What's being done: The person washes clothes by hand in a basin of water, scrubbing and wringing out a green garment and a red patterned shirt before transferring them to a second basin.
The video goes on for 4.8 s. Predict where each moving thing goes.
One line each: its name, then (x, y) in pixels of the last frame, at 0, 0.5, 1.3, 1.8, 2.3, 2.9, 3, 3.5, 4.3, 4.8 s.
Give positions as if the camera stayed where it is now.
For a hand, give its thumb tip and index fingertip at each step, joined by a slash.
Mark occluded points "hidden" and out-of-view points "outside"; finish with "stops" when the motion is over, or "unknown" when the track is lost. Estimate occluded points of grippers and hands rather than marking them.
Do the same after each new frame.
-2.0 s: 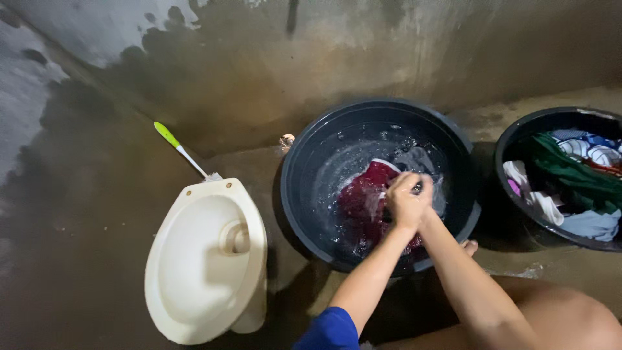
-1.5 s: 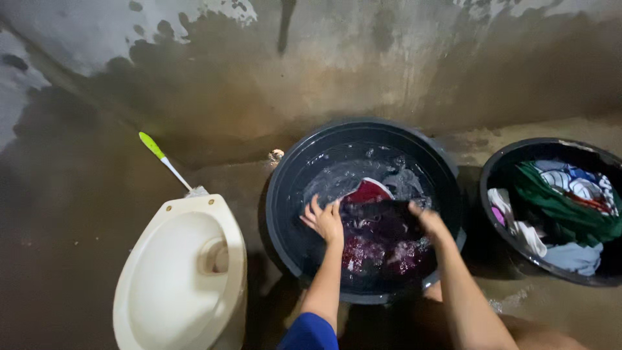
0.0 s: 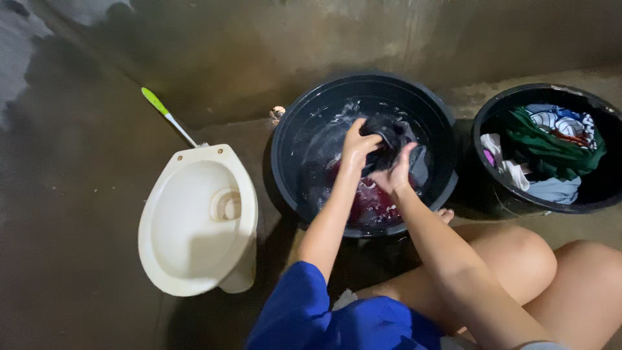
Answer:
black garment: (385, 141) (385, 139) (418, 119) (426, 169) (481, 136) hidden hidden hidden (505, 159) (505, 159)
grey garment with black band: (419, 167) (419, 167) (419, 167) (419, 167) (419, 167) (419, 167) (419, 167) (419, 167) (410, 165) (418, 150)
left hand: (381, 137)/(375, 123) (352, 150)/(385, 148) (421, 142)/(428, 146) (419, 189)/(420, 185) (484, 113)/(482, 113) (500, 178)/(525, 138) (501, 171)/(526, 137) (514, 134)/(517, 118) (396, 204)/(384, 206) (469, 137)/(456, 129)
right hand: (413, 144)/(380, 136) (372, 137)/(378, 123) (392, 118)/(392, 117) (394, 142)/(390, 145) (503, 111)/(497, 121) (500, 167)/(532, 138) (501, 164)/(527, 139) (520, 126)/(539, 100) (420, 172)/(426, 164) (447, 131)/(424, 134)

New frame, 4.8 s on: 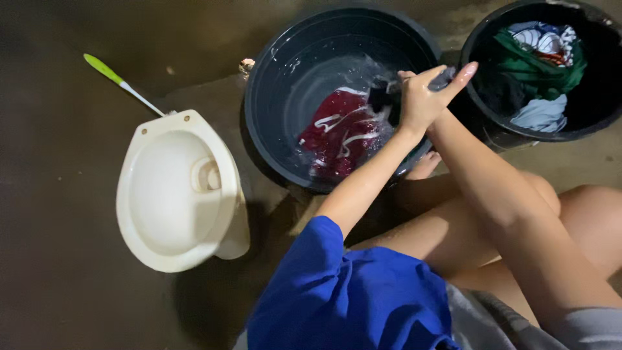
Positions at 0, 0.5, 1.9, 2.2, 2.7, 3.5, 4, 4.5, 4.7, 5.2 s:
grey garment with black band: (403, 95) (375, 78) (401, 93) (391, 95) (382, 102) (368, 148) (374, 112) (371, 116) (387, 115) (377, 123)
left hand: (459, 73)/(445, 65) (325, 44)/(323, 57) (365, 80)/(362, 70) (351, 79)/(354, 69) (343, 99)/(349, 90) (351, 152)/(350, 151) (351, 105)/(356, 105) (362, 86)/(363, 89) (382, 97)/(382, 101) (361, 133)/(348, 125)
right hand: (436, 70)/(411, 77) (406, 63)/(407, 67) (433, 68)/(434, 50) (433, 69)/(442, 63) (421, 81)/(423, 85) (364, 149)/(366, 153) (391, 75)/(373, 91) (377, 101)/(372, 104) (378, 101)/(373, 109) (398, 91)/(390, 96)

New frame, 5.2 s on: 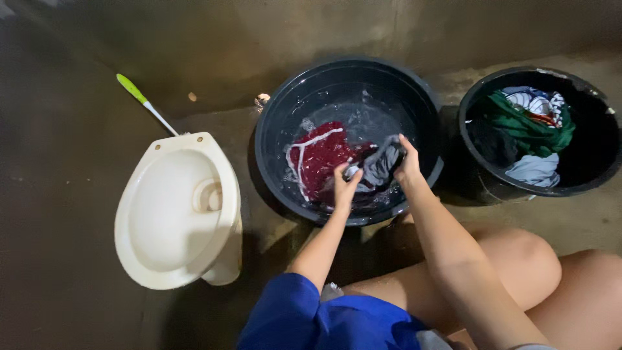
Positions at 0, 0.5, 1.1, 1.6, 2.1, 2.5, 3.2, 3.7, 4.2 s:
grey garment with black band: (378, 163) (369, 155) (373, 162) (369, 184) (356, 156) (391, 154) (366, 157) (369, 154) (353, 166)
left hand: (361, 171)/(350, 162) (322, 166)/(329, 157) (340, 171)/(343, 138) (359, 212)/(360, 196) (340, 161)/(341, 160) (405, 150)/(392, 146) (344, 144)/(350, 144) (355, 117)/(369, 122) (323, 159)/(310, 156)
right hand: (399, 137)/(391, 139) (407, 142)/(401, 132) (390, 172)/(395, 163) (382, 206)/(379, 204) (350, 116)/(350, 124) (402, 147)/(384, 150) (385, 129)/(368, 135) (372, 135)/(366, 143) (394, 159)/(408, 148)

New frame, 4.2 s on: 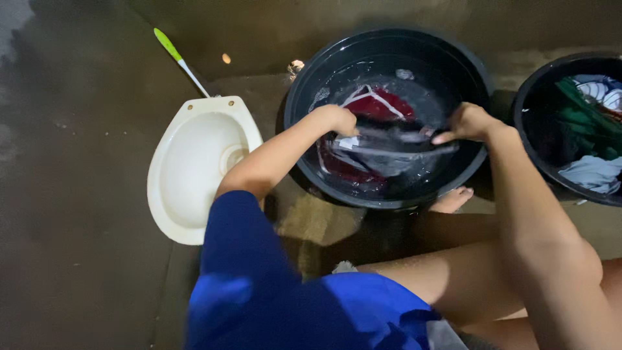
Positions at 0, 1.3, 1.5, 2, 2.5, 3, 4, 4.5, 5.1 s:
grey garment with black band: (392, 147) (385, 180) (391, 161) (408, 104) (412, 127) (385, 143) (387, 141) (423, 101) (411, 115)
left hand: (361, 136)/(347, 131) (383, 165)/(386, 164) (387, 123)/(392, 116) (382, 99)/(388, 98) (398, 107)/(395, 106) (337, 111)/(336, 116) (385, 165)/(372, 134) (432, 105)/(408, 74) (388, 86)/(409, 87)
right hand: (438, 144)/(455, 133) (411, 185)/(412, 179) (387, 142)/(388, 142) (442, 68)/(432, 80) (426, 105)/(422, 108) (423, 123)/(432, 129) (392, 114)/(401, 115) (477, 100)/(435, 88) (413, 91)/(416, 82)

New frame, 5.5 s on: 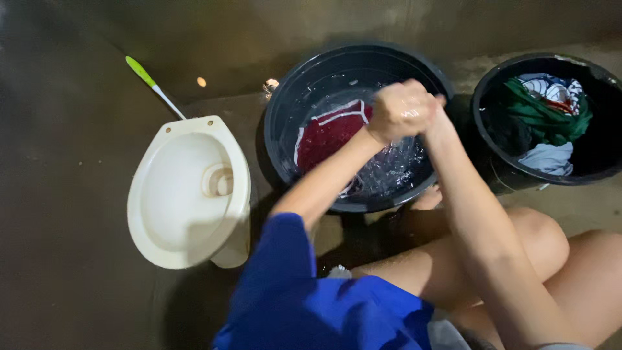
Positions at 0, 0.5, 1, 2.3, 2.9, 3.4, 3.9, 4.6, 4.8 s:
grey garment with black band: (419, 112) (417, 154) (519, 91) (520, 123) stops
red garment with white trim: (330, 139) (330, 139) (330, 139) (330, 139) (384, 166) (392, 152) (399, 130) (396, 129) (385, 151)
left hand: (432, 107)/(427, 114) (414, 181)/(412, 178) (518, 74)/(509, 62) (369, 190)/(360, 162) (410, 132)/(406, 132) (383, 112)/(379, 124) (423, 104)/(418, 107) (343, 111)/(350, 102) (350, 143)/(354, 137)
right hand: (407, 89)/(398, 94) (390, 136)/(385, 136) (560, 83)/(553, 83) (398, 173)/(396, 167) (406, 145)/(395, 152) (399, 126)/(389, 131) (393, 147)/(388, 147) (446, 130)/(452, 120) (421, 156)/(430, 133)

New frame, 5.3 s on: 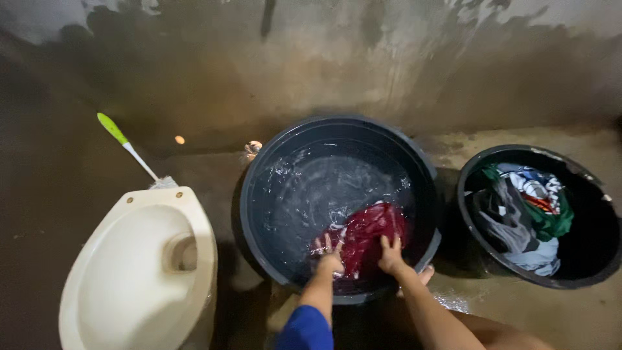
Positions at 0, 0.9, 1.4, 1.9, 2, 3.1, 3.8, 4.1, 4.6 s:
red garment with white trim: (365, 238) (398, 236) (369, 233) (370, 239) (368, 243) (371, 256) (383, 261) (372, 237) (382, 224)
left hand: (341, 272)/(337, 240) (413, 228)/(400, 220) (346, 215)/(346, 211) (361, 224)/(359, 227) (355, 220)/(351, 221) (360, 241)/(347, 238) (376, 270)/(369, 249) (366, 224)/(357, 219) (381, 189)/(386, 180)
right hand: (383, 260)/(384, 235) (398, 208)/(382, 214) (362, 220)/(369, 193) (368, 272)/(379, 214) (375, 278)/(386, 220) (383, 252)/(380, 233) (403, 223)/(403, 229) (396, 219)/(394, 206) (410, 199)/(390, 195)

